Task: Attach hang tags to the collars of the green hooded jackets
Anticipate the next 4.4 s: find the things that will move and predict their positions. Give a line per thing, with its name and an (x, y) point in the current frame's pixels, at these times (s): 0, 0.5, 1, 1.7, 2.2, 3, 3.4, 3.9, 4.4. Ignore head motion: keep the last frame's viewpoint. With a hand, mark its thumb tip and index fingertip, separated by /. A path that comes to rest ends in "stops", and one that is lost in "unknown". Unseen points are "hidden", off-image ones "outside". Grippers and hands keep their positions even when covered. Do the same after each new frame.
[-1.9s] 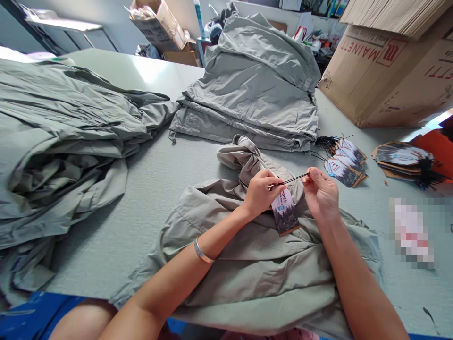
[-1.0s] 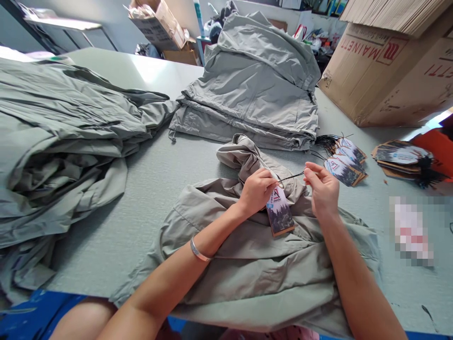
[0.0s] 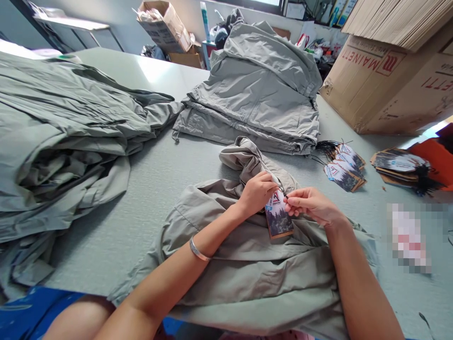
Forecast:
right hand: (286, 201)/(284, 205) (289, 186)/(285, 190) (280, 191)/(278, 192) (294, 183)/(289, 178) (279, 189)/(275, 188) (283, 189)/(273, 189) (282, 190)/(272, 188) (282, 188)/(279, 188) (285, 187)/(281, 189)

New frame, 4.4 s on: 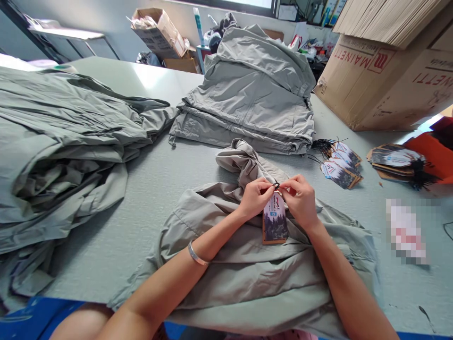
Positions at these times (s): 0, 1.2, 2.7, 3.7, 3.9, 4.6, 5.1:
left hand: (277, 187)/(277, 196) (278, 189)/(277, 197) (274, 186)/(274, 185) stops
right hand: (281, 187)/(278, 189) (276, 187)/(275, 187) (276, 186)/(277, 186) (275, 186)/(275, 185) (275, 186)/(275, 185) stops

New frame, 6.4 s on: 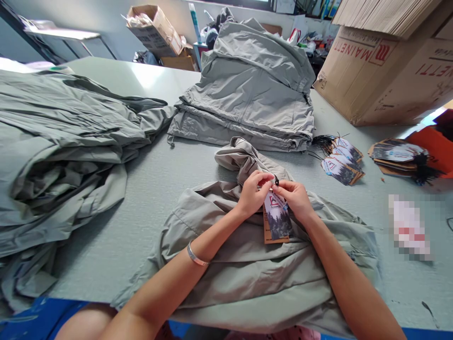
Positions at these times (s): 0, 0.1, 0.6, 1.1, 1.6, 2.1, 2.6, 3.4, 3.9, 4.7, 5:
left hand: (270, 182)/(275, 180) (273, 186)/(276, 184) (275, 189)/(277, 192) (279, 189)/(280, 191) (279, 187)/(281, 191) (278, 188)/(279, 191) (277, 187)/(277, 191) (277, 187)/(277, 191) (277, 187)/(279, 191) (274, 185)/(275, 190) (273, 185)/(273, 190)
right hand: (271, 187)/(271, 190) (273, 186)/(273, 187) (272, 188)/(271, 178) (280, 181)/(280, 180) (282, 178)/(284, 182) (286, 177)/(287, 179) (283, 184)/(284, 185) (285, 182)/(284, 184) (280, 183)/(278, 180) (281, 181)/(281, 181) (283, 179)/(283, 180)

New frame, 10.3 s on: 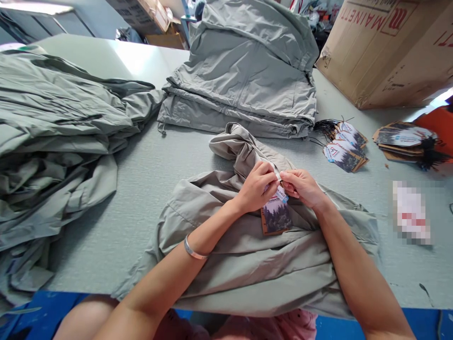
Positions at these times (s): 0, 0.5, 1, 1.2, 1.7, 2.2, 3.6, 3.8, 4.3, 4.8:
left hand: (280, 181)/(276, 189) (277, 181)/(273, 190) (276, 179)/(271, 190) (278, 179)/(271, 189) (280, 180)/(277, 182) (276, 175)/(274, 180) (280, 184)/(275, 196) (280, 185)/(271, 195) (280, 186)/(265, 193) (281, 181)/(269, 190)
right hand: (279, 174)/(289, 186) (280, 175)/(294, 186) (286, 164)/(287, 185) (285, 168)/(285, 185) (281, 173)/(288, 184) (278, 178)/(279, 176) (275, 183)/(278, 195) (275, 185)/(283, 194) (277, 186)/(288, 195) (279, 181)/(286, 189)

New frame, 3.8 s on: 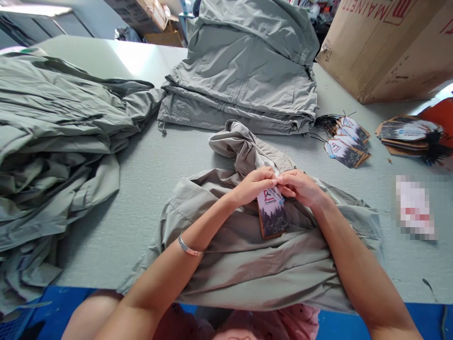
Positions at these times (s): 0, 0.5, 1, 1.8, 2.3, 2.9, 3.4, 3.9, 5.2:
forest-print hang tag with black string: (272, 213) (271, 215) (273, 211) (275, 211) (272, 210) (271, 211) (268, 208) (267, 206) (268, 199)
left hand: (280, 182)/(271, 192) (280, 183)/(265, 189) (281, 177)/(269, 187) (282, 184)/(278, 184) (279, 179)/(272, 183) (280, 179)/(266, 183) (276, 174)/(262, 181) (262, 170)/(264, 158) (194, 212)/(206, 175)
right hand: (275, 181)/(284, 190) (277, 182)/(289, 192) (279, 177)/(286, 186) (278, 177)/(284, 185) (275, 179)/(283, 187) (278, 182)/(286, 188) (281, 171)/(285, 184) (299, 153)/(284, 174) (318, 228)/(310, 185)

